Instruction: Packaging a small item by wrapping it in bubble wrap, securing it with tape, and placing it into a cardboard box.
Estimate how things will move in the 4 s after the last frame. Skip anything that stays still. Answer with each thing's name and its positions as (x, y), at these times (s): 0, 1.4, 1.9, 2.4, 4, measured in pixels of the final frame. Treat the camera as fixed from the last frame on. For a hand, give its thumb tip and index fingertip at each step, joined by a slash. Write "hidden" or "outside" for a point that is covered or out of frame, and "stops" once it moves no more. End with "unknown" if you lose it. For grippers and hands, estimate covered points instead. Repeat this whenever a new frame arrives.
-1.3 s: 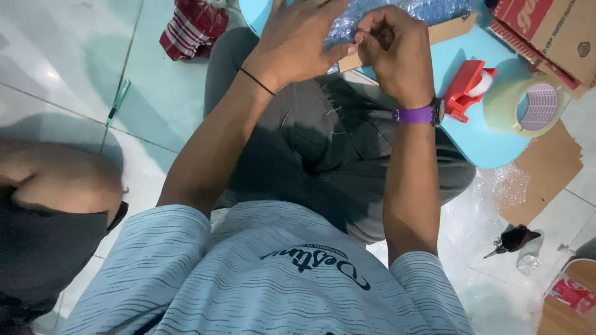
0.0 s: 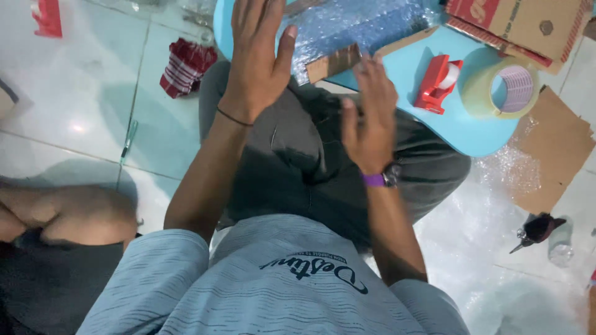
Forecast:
small strip of clear tape: hidden (433, 108) (430, 108) (430, 127) (416, 123)
left hand: (293, 27)/outside (431, 91)/(480, 58) unknown
right hand: (348, 101)/(355, 69) (438, 108)/(433, 127) (432, 109)/(431, 124) (439, 127)/(429, 132) (425, 120)/(418, 124)

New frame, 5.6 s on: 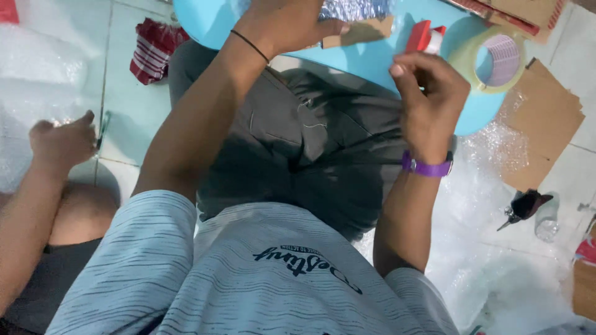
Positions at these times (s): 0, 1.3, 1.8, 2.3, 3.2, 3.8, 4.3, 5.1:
bubble-wrapped blue item with cardboard backing: hidden (324, 10) (321, 10) (302, 17) (280, 23) (307, 4) outside outside
right hand: (394, 65)/(393, 65) (350, 28)/outside (337, 67)/(352, 30) (316, 70)/(342, 29) (366, 48)/(358, 9) unknown

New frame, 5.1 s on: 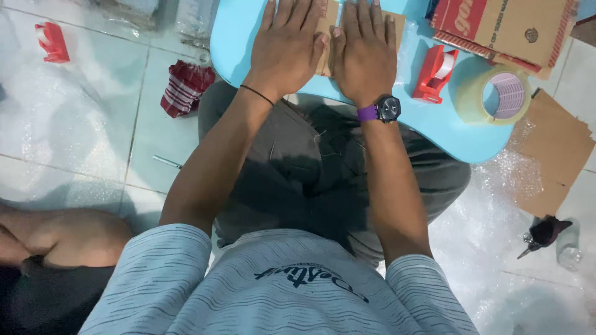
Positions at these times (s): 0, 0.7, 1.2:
left hand: (327, 35)/outside (325, 38)/(321, 0) (327, 57)/(330, 15)
right hand: (337, 31)/(349, 0) (349, 43)/(363, 14) (353, 45)/(362, 20)

